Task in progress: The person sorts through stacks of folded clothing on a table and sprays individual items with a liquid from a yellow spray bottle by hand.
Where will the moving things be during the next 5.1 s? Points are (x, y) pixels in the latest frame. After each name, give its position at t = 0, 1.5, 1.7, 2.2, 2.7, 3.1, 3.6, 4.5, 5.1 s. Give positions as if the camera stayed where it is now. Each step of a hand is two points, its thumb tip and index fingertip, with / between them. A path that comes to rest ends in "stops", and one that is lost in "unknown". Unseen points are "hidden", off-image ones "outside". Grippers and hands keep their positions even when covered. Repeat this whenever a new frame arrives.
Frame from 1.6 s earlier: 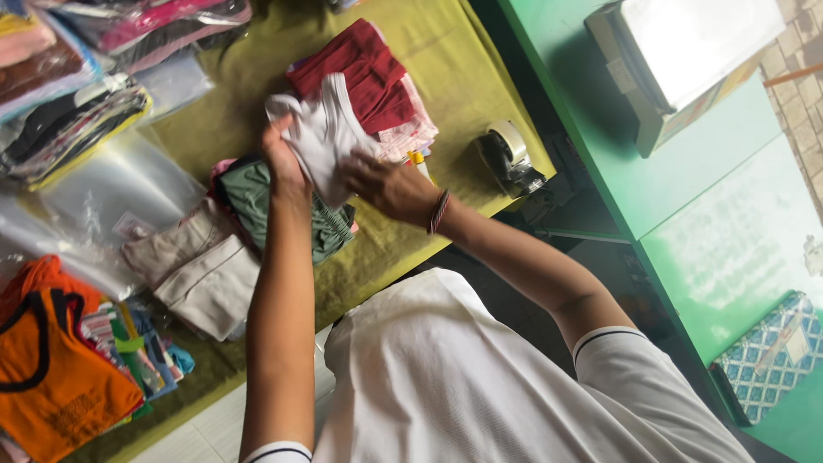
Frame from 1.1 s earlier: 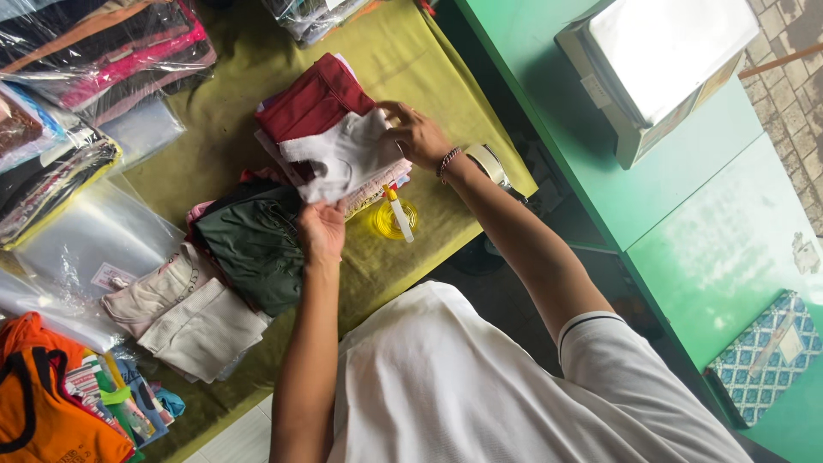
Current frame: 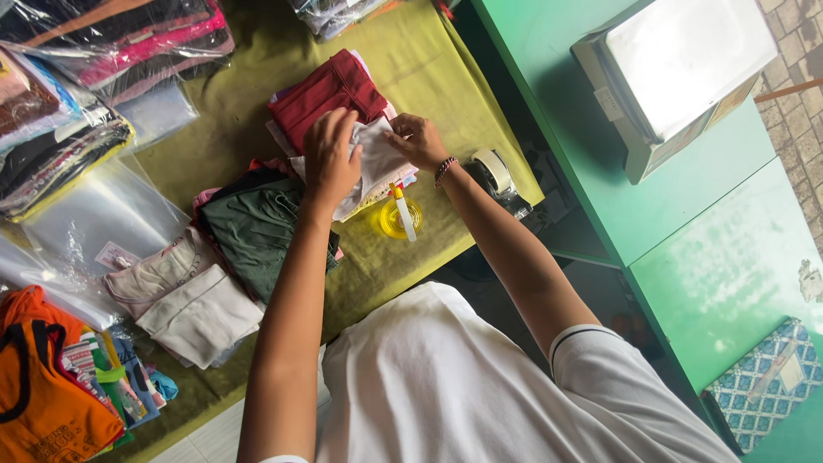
white tank top: (370, 159) (354, 162) (354, 164) (353, 165) (351, 168) (350, 167) (352, 164) (346, 169) (345, 165)
left hand: (360, 147)/(356, 112) (361, 197)/(325, 184) (331, 195)/(325, 203) (331, 207)/(326, 201) (339, 219)/(327, 204) (326, 209)/(320, 209) (347, 204)/(332, 206) (333, 214)/(322, 200) (372, 225)/(371, 190)
right hand: (382, 133)/(387, 128) (384, 127)/(395, 122) (385, 127)/(394, 124) (387, 130)/(394, 127) (386, 131)/(394, 127) (386, 131)/(392, 126) (389, 139)/(398, 135) (370, 186)/(366, 172) (383, 166)/(372, 159)

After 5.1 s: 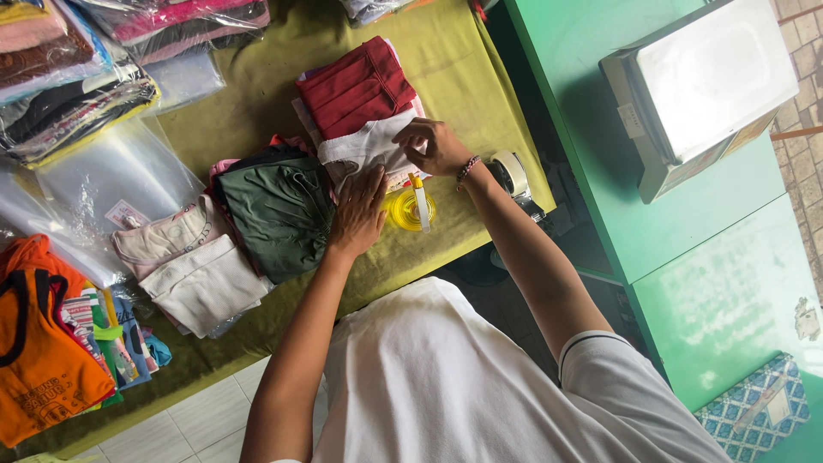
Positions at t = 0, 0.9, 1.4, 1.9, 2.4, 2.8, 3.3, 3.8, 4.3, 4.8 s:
white tank top: (366, 147) (378, 162) stops
folded cream garment: (206, 286) (207, 279) (199, 284) (218, 268) (306, 194) (355, 123) (352, 101) (361, 102) (373, 98) (373, 98)
left hand: (384, 211)/(388, 176) (198, 307)/(180, 326) (183, 305)/(171, 299) (225, 300)/(195, 281) (249, 208)/(304, 177) (341, 132)/(335, 122) (345, 104)/(319, 87) (335, 152)/(316, 130) (191, 291)/(163, 293) (193, 311)/(183, 312)
right hand: (404, 152)/(393, 144) (326, 289)/(314, 288) (263, 336)/(264, 330) (223, 255)/(227, 253) (300, 177)/(285, 165) (363, 131)/(365, 112) (383, 104)/(391, 76) (369, 131)/(355, 88) (348, 155)/(340, 115) (272, 319)/(249, 309)

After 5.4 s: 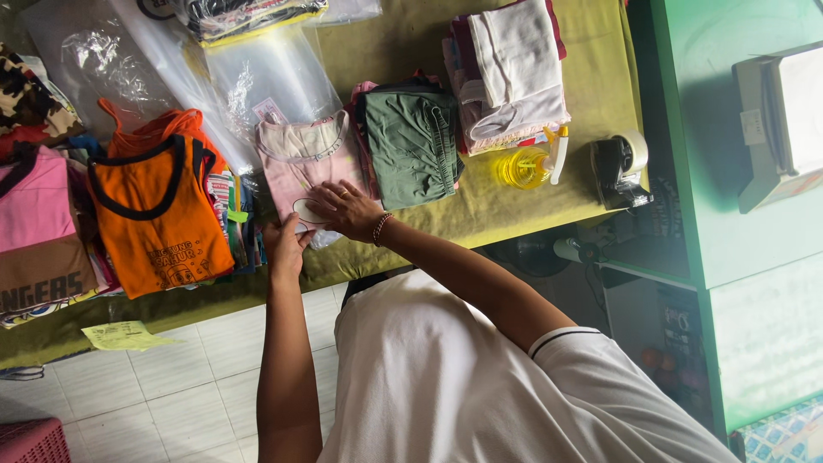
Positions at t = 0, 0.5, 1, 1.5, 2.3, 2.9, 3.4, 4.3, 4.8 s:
yellow spray bottle: (531, 165) (531, 165) (529, 160) (437, 236) (433, 241) (404, 256) (411, 244) (530, 168) (539, 166)
left hand: (295, 210)/(288, 214) (302, 232)/(279, 220) (297, 231)/(279, 217) (285, 257)/(276, 248) (357, 217)/(350, 188) (268, 166)/(269, 159) (347, 210)/(350, 187) (349, 224)/(354, 196) (333, 215)/(340, 194)
right hand: (320, 230)/(304, 204) (440, 221)/(444, 217) (533, 140)/(566, 108) (420, 228)/(412, 210) (422, 229)/(420, 207) (389, 246)/(379, 227) (399, 227)/(399, 210) (538, 146)/(568, 134) (413, 243)/(422, 207)

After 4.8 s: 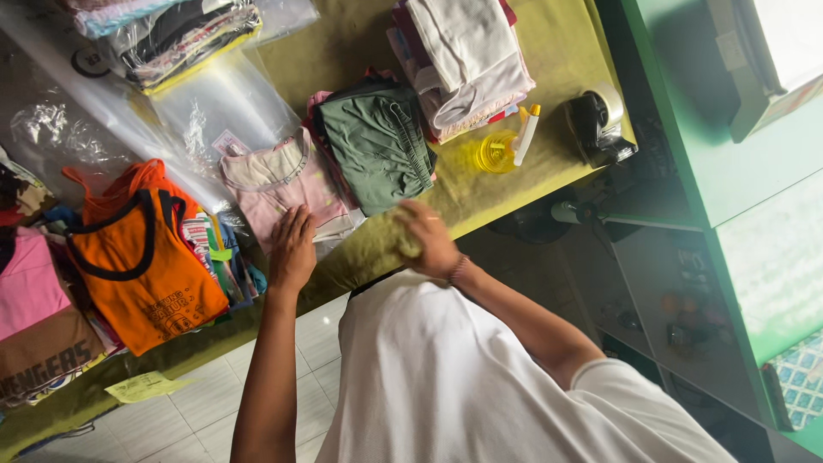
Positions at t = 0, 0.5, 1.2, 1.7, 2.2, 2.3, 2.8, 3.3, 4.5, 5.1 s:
pink patterned shirt: (285, 190) (276, 191) (411, 95) (468, 40) (452, 48) (450, 49) (457, 51) stops
yellow spray bottle: (504, 149) (504, 149) (504, 149) (504, 149) (504, 149) (504, 149) (504, 149) (504, 149) (504, 149) (453, 219)
left hand: (311, 238)/(313, 215) (281, 260)/(276, 253) (360, 95)/(397, 87) outside outside (440, 3)/outside (335, 49)/(320, 40) (363, 173)/(341, 178) (371, 194)/(356, 172) (347, 228)/(343, 219)
right hand: (392, 252)/(392, 214) (293, 219)/(288, 217) (470, 129)/(456, 125) (506, 67)/(498, 66) (502, 92)/(484, 69) (501, 88)/(484, 67) (467, 66)/(457, 19) (591, 109)/(583, 116) (501, 149)/(551, 108) (435, 212)/(431, 195)

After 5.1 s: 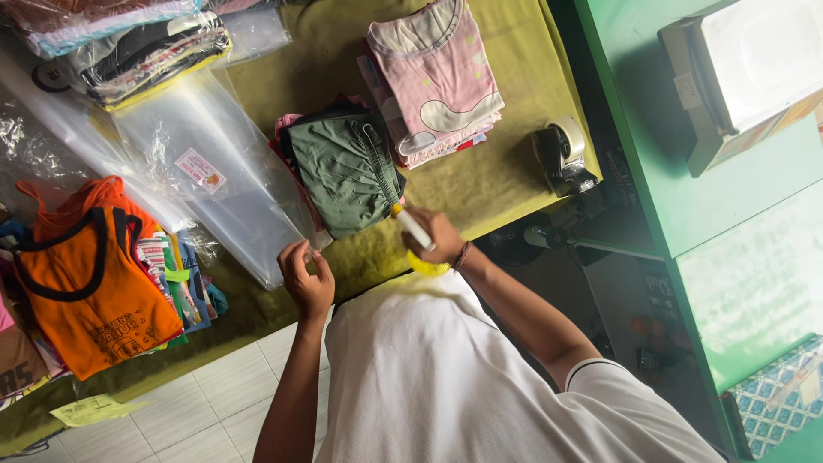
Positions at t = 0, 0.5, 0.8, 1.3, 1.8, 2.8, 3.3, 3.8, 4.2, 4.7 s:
yellow spray bottle: (423, 244) (423, 239) (439, 248) (433, 261) (426, 275) (438, 273) (439, 267) (443, 259) (437, 249) (426, 254)
folded dark green shorts: (343, 171) (343, 171) (343, 171) (343, 171) (343, 171) (343, 171) (349, 171) (352, 171) (350, 178) (253, 228)
left hand: (313, 252)/(308, 242) (343, 243)/(334, 230) (344, 219)/(328, 224) (339, 237)/(345, 213) (353, 212)/(360, 207) (367, 243)/(351, 211) (332, 189)/(310, 183) (347, 175)/(324, 168) (344, 178)/(324, 160) (241, 232)/(221, 219)
right hand: (402, 239)/(399, 221) (409, 227)/(403, 210) (430, 233)/(422, 215) (421, 246)/(418, 232) (410, 256)/(407, 244) (427, 255)/(424, 246) (426, 252)/(421, 240) (429, 245)/(424, 233) (425, 236)/(417, 223) (409, 240)/(404, 231)

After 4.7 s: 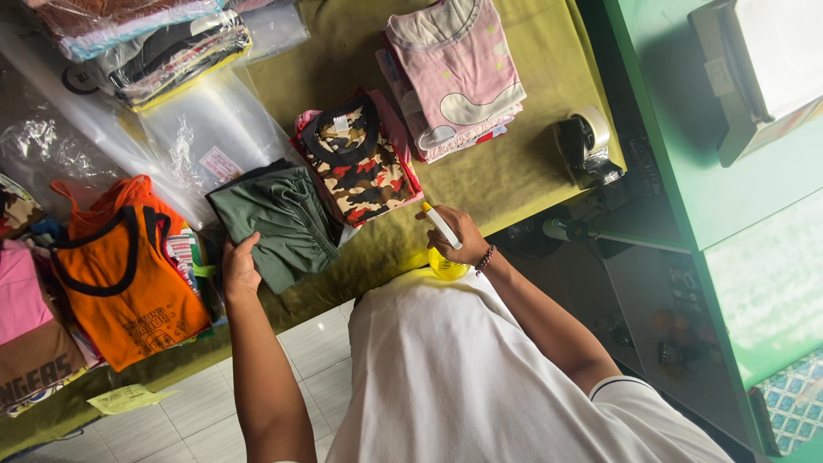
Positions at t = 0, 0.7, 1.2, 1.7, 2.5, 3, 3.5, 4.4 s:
yellow spray bottle: (446, 247) (432, 256) (437, 249) (437, 242) (481, 218) (458, 227) (471, 215) (489, 219)
camouflage shirt: (356, 162) (356, 162) (356, 162) (356, 162) (356, 162) (339, 146) (352, 150) (355, 149)
left hand: (262, 228)/(243, 215) (307, 215)/(287, 193) (325, 227)/(320, 220) (399, 262)/(398, 259) (405, 189)/(396, 160) (323, 159)/(337, 162) (418, 194)/(398, 155) (421, 186)/(394, 157)
right hand: (429, 234)/(424, 225) (413, 244)/(405, 230) (421, 238)/(412, 221) (422, 231)/(415, 217) (470, 200)/(462, 181) (437, 219)/(430, 206) (457, 198)/(451, 185) (475, 204)/(466, 191)

